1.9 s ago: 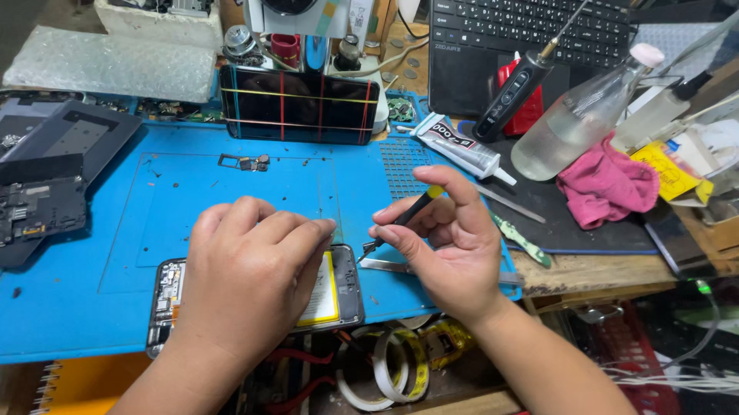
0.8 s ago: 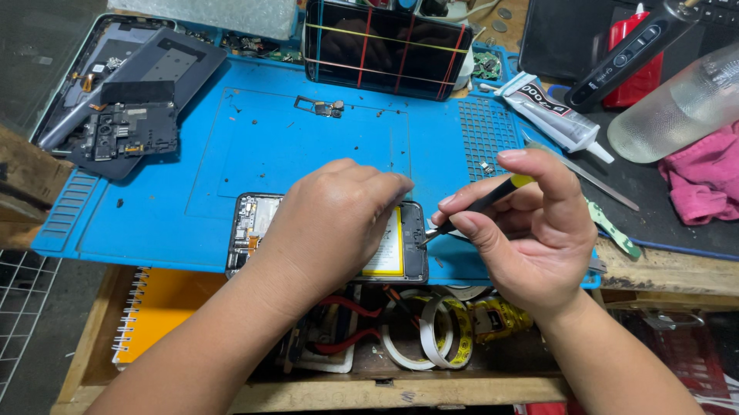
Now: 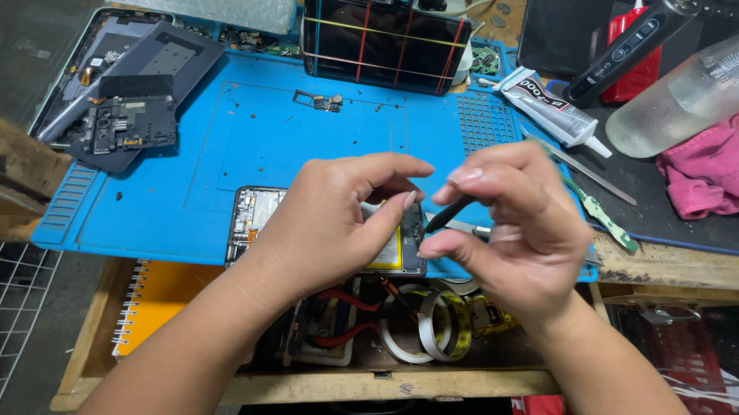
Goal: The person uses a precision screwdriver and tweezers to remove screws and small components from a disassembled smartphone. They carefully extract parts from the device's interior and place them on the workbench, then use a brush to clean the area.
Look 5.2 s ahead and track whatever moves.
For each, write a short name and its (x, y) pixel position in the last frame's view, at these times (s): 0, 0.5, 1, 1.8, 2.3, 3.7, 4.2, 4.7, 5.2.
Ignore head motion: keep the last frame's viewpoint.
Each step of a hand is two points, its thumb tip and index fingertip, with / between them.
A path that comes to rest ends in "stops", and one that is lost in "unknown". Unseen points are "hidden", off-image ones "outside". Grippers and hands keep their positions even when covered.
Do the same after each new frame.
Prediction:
black and yellow precision screwdriver: (455, 209) (454, 203) (452, 208) (446, 209) (454, 205) (448, 225) (459, 202) (465, 209) (451, 210)
left hand: (411, 199)/(428, 170) (435, 237)/(452, 142) (441, 226)/(447, 146) (446, 254)/(449, 134) (445, 244)/(442, 125) (399, 238)/(415, 203) (425, 263)/(424, 225) (399, 233)/(427, 202) (398, 245)/(406, 230)
right hand: (433, 250)/(470, 183) (433, 214)/(451, 191) (435, 226)/(462, 182) (436, 220)/(456, 188) (440, 215)/(461, 181) (450, 235)/(464, 193) (452, 213)/(485, 165) (451, 223)/(482, 189) (432, 223)/(479, 162)

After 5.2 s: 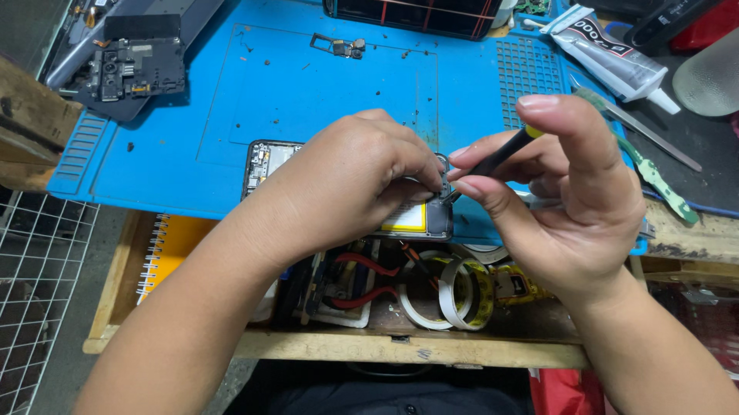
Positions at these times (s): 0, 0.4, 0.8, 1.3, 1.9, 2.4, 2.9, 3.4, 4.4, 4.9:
black and yellow precision screwdriver: (491, 163) (547, 137) (605, 96) (515, 157) (496, 195) (482, 225) (499, 197) (489, 192) (466, 224) (482, 216)
left hand: (425, 204)/(435, 188) (449, 201)/(446, 182) (394, 129)/(407, 114) (431, 188)/(434, 172) (414, 261)/(442, 196) (409, 260)/(440, 197) (412, 252)/(438, 195) (411, 258)/(440, 202) (456, 250)/(434, 217) (459, 239)/(466, 216)
right hand: (466, 179)/(530, 102) (515, 162)/(635, 102) (563, 123)/(718, 43) (488, 175)/(571, 99) (479, 207)/(530, 135) (479, 231)/(498, 217) (484, 197)/(527, 171) (494, 191)/(527, 154) (476, 222)/(482, 212) (488, 210)/(508, 211)

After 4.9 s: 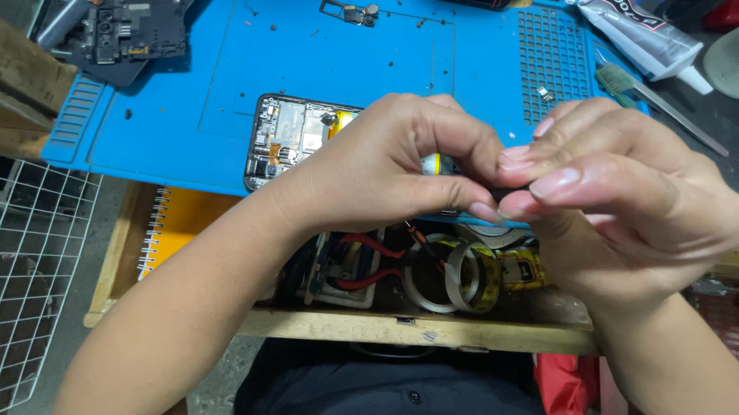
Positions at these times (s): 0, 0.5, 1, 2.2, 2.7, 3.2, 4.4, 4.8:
black and yellow precision screwdriver: (510, 194) (524, 184) (533, 177) (502, 175) (502, 188) (505, 190) (632, 118) (540, 153)
left hand: (481, 218)/(489, 195) (487, 211)/(513, 189) (489, 214)/(529, 185) (500, 208)/(466, 176) (505, 228)/(476, 182) (438, 215)/(450, 193) (412, 87)/(413, 82) (466, 122)/(479, 106)
right hand: (516, 188)/(542, 188) (499, 187)/(532, 175) (502, 183)/(551, 161) (484, 170)/(528, 145) (483, 201)/(528, 158) (517, 191)/(524, 168) (598, 118)/(652, 92) (515, 169)/(605, 92)

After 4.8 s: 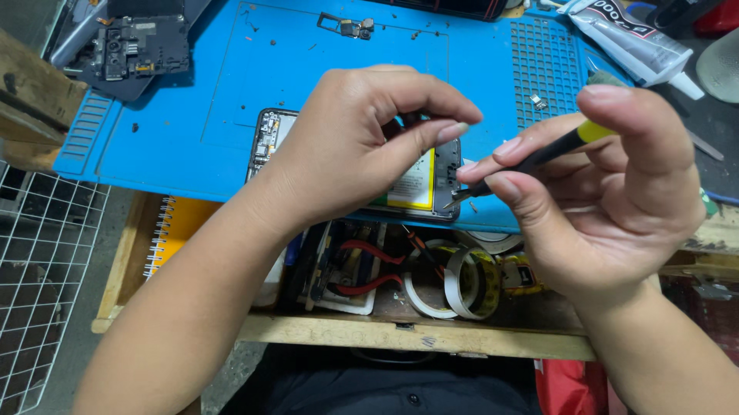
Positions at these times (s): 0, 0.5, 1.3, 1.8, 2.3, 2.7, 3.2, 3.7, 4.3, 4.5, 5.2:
black and yellow precision screwdriver: (531, 160) (508, 171) (476, 233) (472, 232) (483, 204) (468, 204) (513, 144) (631, 87) (533, 139) stops
slim metal utility knife: (478, 170) (478, 170) (478, 170) (478, 170) (478, 170) (478, 170) (478, 170) (478, 170) (531, 184) (533, 179) (541, 158)
opened smartphone with yellow-edged battery: (353, 165) (353, 165) (359, 162) (346, 165) (347, 163) (351, 159) (358, 166) (356, 152) (353, 149) (354, 155) (353, 149)
left hand: (458, 131)/(471, 115) (455, 156)/(476, 143) (427, 226)/(444, 185) (476, 230)/(498, 170) (466, 228)/(510, 130) (461, 236)/(506, 118) (416, 243)/(441, 178) (423, 208)/(437, 173) (416, 206)/(435, 169) (421, 215)/(429, 187) (408, 195)/(416, 179)
right hand: (508, 176)/(591, 100) (485, 187)/(549, 106) (477, 262)/(479, 250) (453, 251)/(471, 245) (475, 211)/(501, 193) (477, 213)/(485, 186) (509, 132)/(547, 79) (567, 116)/(613, 91) (542, 198)/(514, 164) (560, 207)/(508, 162) (457, 189)/(453, 170)

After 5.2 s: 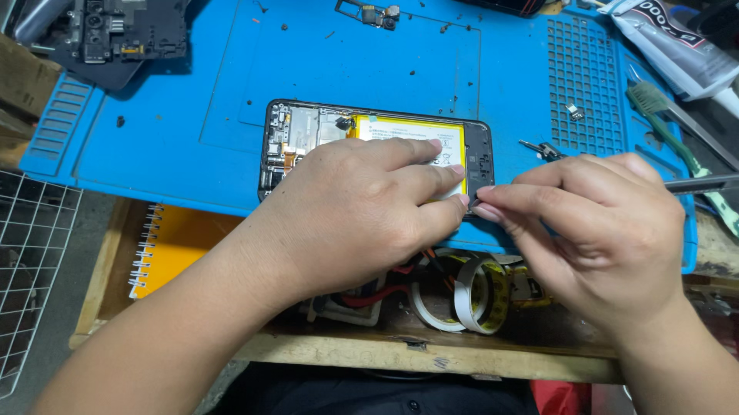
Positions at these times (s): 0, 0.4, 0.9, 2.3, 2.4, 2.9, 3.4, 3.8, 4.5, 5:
slim metal utility knife: (600, 196) (592, 190) (596, 183) (577, 201) (575, 203) (606, 207) (619, 205) (627, 198) (613, 217) (588, 224)
left hand: (435, 217)/(446, 199) (429, 213)/(443, 196) (434, 214)/(447, 200) (449, 213)/(439, 204) (451, 212)/(432, 210) (450, 212)/(438, 200) (448, 217)/(441, 192) (444, 177)/(447, 167) (369, 104)/(346, 96) (409, 131)/(427, 99)
right hand: (488, 212)/(489, 193) (491, 208)/(489, 188) (482, 212)/(493, 199) (516, 180)/(523, 170) (512, 181)/(521, 172) (508, 191)/(521, 175) (518, 183)/(529, 171) (532, 174)/(541, 163) (518, 199)/(530, 175) (640, 149)/(644, 138)

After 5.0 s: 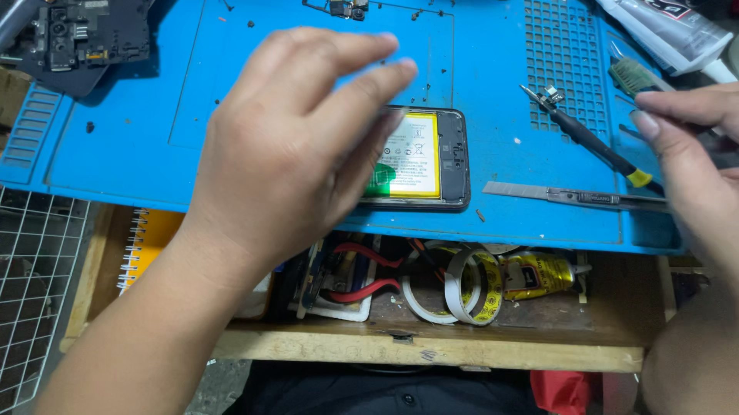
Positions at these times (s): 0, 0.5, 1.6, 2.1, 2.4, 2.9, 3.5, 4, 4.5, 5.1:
black and yellow precision screwdriver: (587, 138) (616, 111) (548, 118) (516, 157) (514, 161) (476, 229) (501, 198) hidden (509, 238) (504, 253)
left hand: (385, 113)/(399, 77) (412, 163)/(445, 133) (406, 206)/(431, 193) (403, 207)/(426, 190) (403, 207)/(426, 190) (400, 209)/(421, 189) (387, 215)/(430, 192) (389, 214)/(433, 193) (391, 219)/(437, 198) (393, 212)/(436, 197)
right hand: (635, 122)/(639, 110) (628, 137)/(631, 106) (535, 137)/(603, 44) (516, 178)/(626, 113) (511, 180)/(628, 115) (462, 221)/(521, 214) (489, 197)/(549, 149) (491, 201)/(550, 136) (478, 204)/(508, 178) (497, 207)/(523, 185)

